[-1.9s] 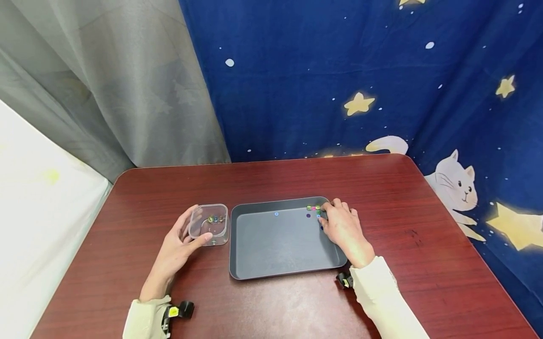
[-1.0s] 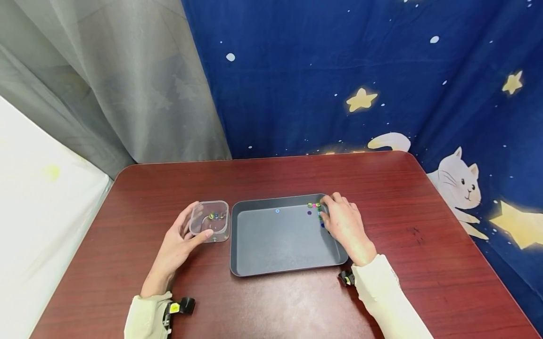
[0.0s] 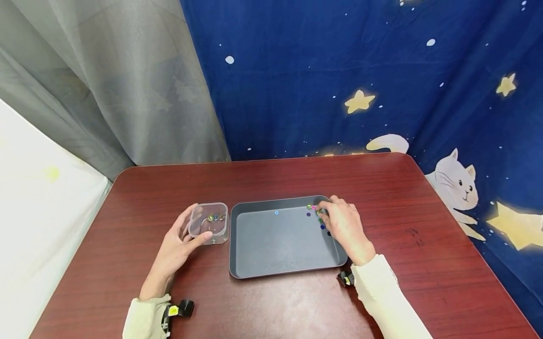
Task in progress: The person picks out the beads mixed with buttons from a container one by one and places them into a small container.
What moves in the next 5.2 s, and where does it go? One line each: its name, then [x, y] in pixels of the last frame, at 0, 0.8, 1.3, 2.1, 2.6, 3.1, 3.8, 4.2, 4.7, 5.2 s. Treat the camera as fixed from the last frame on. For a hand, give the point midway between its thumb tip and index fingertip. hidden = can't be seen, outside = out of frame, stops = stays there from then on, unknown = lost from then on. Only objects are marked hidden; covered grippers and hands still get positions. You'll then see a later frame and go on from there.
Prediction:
yellow-green bead: [319, 212] [319, 212] [315, 211] [309, 208] [302, 208] [294, 209] [285, 209] [280, 212] [271, 213] [263, 215]
right hand: [313, 215] [312, 215] [311, 214] [304, 211] [298, 212] [290, 211] [281, 213] [275, 215] [266, 217] [258, 218]

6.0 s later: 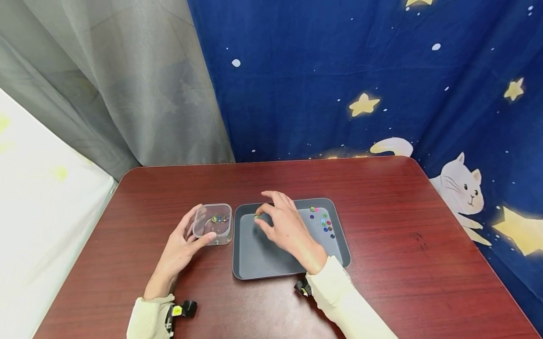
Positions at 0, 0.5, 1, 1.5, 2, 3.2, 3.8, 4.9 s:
yellow-green bead: [256, 218] [251, 220] [244, 221] [238, 225] [235, 226] [225, 225] [208, 220] [208, 220]
right hand: [251, 221] [245, 222] [239, 223] [233, 227] [229, 228] [219, 227] [220, 228] [229, 226]

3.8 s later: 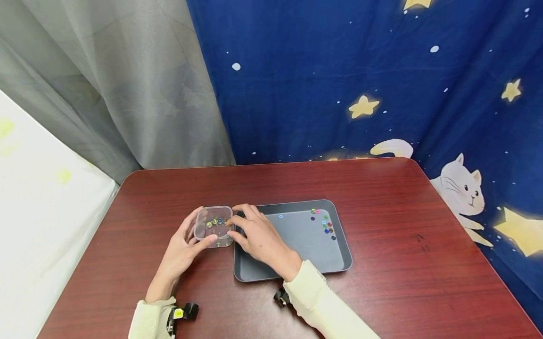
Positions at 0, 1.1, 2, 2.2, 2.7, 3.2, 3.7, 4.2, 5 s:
right hand: [221, 231] [230, 229] [248, 223] [251, 222] [260, 222] [271, 218] [284, 216] [294, 213] [308, 214]

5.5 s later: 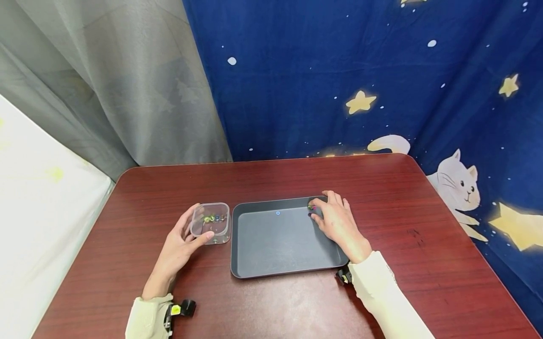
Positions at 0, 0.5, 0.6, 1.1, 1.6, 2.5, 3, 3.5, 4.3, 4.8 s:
yellow-green bead: [311, 207] [312, 212] [312, 213] [311, 213] [309, 209] [294, 210] [285, 209] [276, 211] [269, 211] [264, 213]
right hand: [306, 212] [307, 215] [307, 215] [306, 215] [304, 213] [289, 213] [280, 214] [270, 215] [264, 216] [259, 218]

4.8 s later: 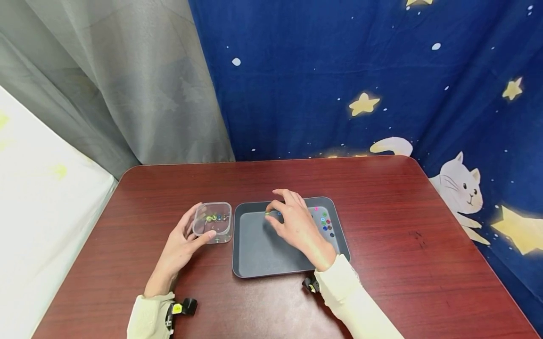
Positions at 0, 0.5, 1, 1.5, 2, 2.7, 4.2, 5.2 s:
yellow-green bead: [267, 214] [262, 215] [256, 217] [252, 218] [246, 220] [239, 223] [226, 223] hidden
right hand: [261, 218] [255, 219] [250, 220] [246, 221] [239, 223] [232, 225] [219, 225] [222, 225]

